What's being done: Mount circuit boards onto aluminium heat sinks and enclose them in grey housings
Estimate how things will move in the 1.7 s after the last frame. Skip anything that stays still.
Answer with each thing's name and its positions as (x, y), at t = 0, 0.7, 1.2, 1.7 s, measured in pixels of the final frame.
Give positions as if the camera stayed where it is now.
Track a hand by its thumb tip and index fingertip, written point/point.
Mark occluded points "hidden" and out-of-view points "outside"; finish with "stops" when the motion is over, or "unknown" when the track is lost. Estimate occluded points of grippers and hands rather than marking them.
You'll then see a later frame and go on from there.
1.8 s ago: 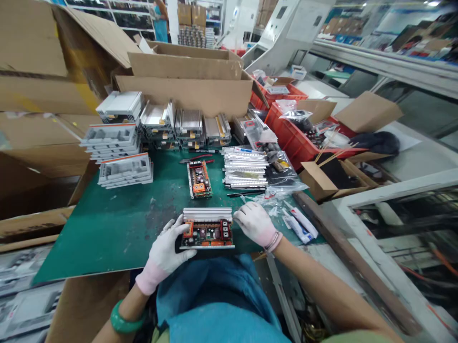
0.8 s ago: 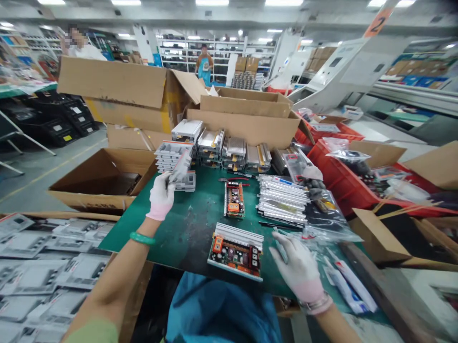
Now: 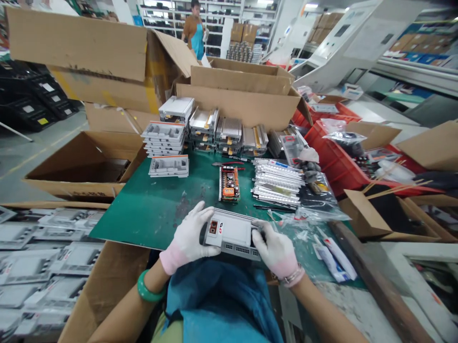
aluminium heat sink: (235, 216) (232, 220) (229, 241) (227, 223)
left hand: (219, 251)/(213, 211) (215, 252)/(216, 223) (215, 243)/(220, 222) (203, 253)/(214, 263)
right hand: (257, 230)/(254, 224) (241, 256)/(235, 247) (244, 254)/(245, 227) (228, 261)/(217, 252)

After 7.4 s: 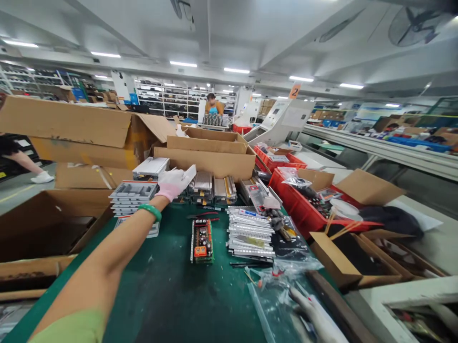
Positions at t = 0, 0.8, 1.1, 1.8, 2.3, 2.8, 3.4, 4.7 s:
aluminium heat sink with yellow tape: (182, 179) (168, 320) (165, 323) (198, 309) stops
thin black stick: (247, 265) (246, 265) (247, 268) outside (214, 312) (211, 304) (246, 316) (219, 334)
left hand: (188, 176)/(182, 181) outside (135, 309)/(161, 300) outside outside/(199, 334) outside outside/(201, 340) outside/(192, 329)
right hand: (291, 314)/(285, 292) (255, 265)/(255, 264) (257, 263)/(257, 264) outside (245, 323)/(230, 318) (235, 313)/(225, 315) (275, 341)/(253, 324) (244, 340)/(239, 337)

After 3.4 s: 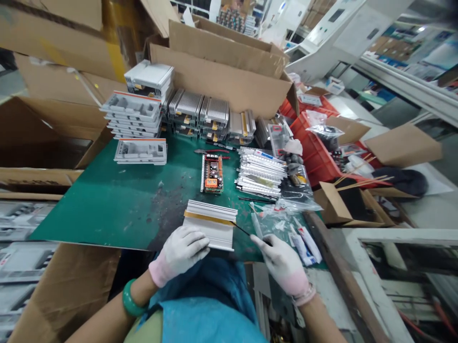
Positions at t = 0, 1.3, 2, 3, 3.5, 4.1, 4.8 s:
thin black stick: (245, 232) (221, 240) (222, 241) (251, 198) (256, 199) stops
orange and black circuit board: (212, 172) (212, 172) (212, 172) (217, 188) (212, 231) (213, 229) (208, 230)
small metal clamp strip: hidden hidden hidden hidden hidden (248, 228) (239, 257)
left hand: (208, 246)/(209, 243) (201, 247)/(201, 236) (210, 251)/(210, 241) (192, 199)/(203, 199) (180, 224)/(194, 228) (180, 228)/(193, 230) (183, 248)/(179, 226)
right hand: (266, 247)/(249, 236) (242, 245)/(238, 243) (235, 236)/(234, 234) (262, 190)/(258, 190) (274, 221)/(268, 219) (256, 236)/(251, 229) (233, 259)/(227, 246)

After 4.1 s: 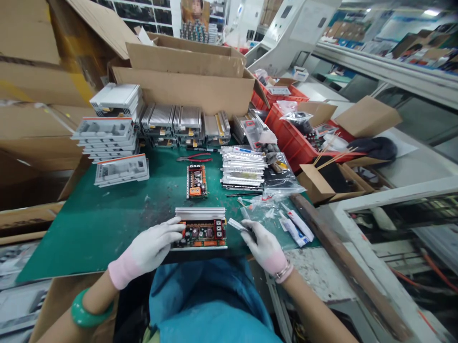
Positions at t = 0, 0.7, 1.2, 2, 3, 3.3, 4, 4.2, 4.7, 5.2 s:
small metal clamp strip: (238, 225) (233, 255) (235, 226) (230, 221) hidden hidden hidden hidden hidden hidden
left hand: (169, 239)/(182, 238) (177, 259)/(171, 237) (184, 250)/(182, 222) (187, 254)/(183, 229) (184, 250)/(179, 227) stops
right hand: (245, 231)/(241, 225) (227, 258)/(221, 247) (240, 232)/(235, 223) (240, 225)/(233, 222) (238, 205)/(239, 200) (241, 204)/(237, 199) (230, 220)/(226, 220) (229, 218)/(225, 219) (227, 215)/(227, 219) (233, 212)/(228, 207)

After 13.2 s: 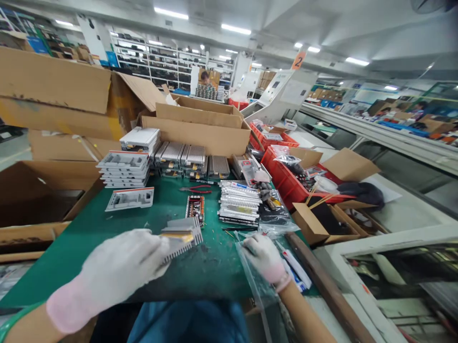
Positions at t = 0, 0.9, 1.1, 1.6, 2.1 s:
thin black stick: (237, 229) (225, 263) (213, 283) (208, 262) (202, 261)
aluminium heat sink with yellow tape: (179, 238) (195, 259) (198, 266) stops
left hand: (163, 255)/(165, 252) (219, 289)/(221, 272) (198, 285)/(197, 287) (198, 293)/(200, 290) (198, 295)/(199, 290)
right hand: (242, 245)/(243, 248) (230, 260)/(226, 258) (230, 286)/(223, 284) (231, 268)/(222, 268) (220, 265)/(214, 267)

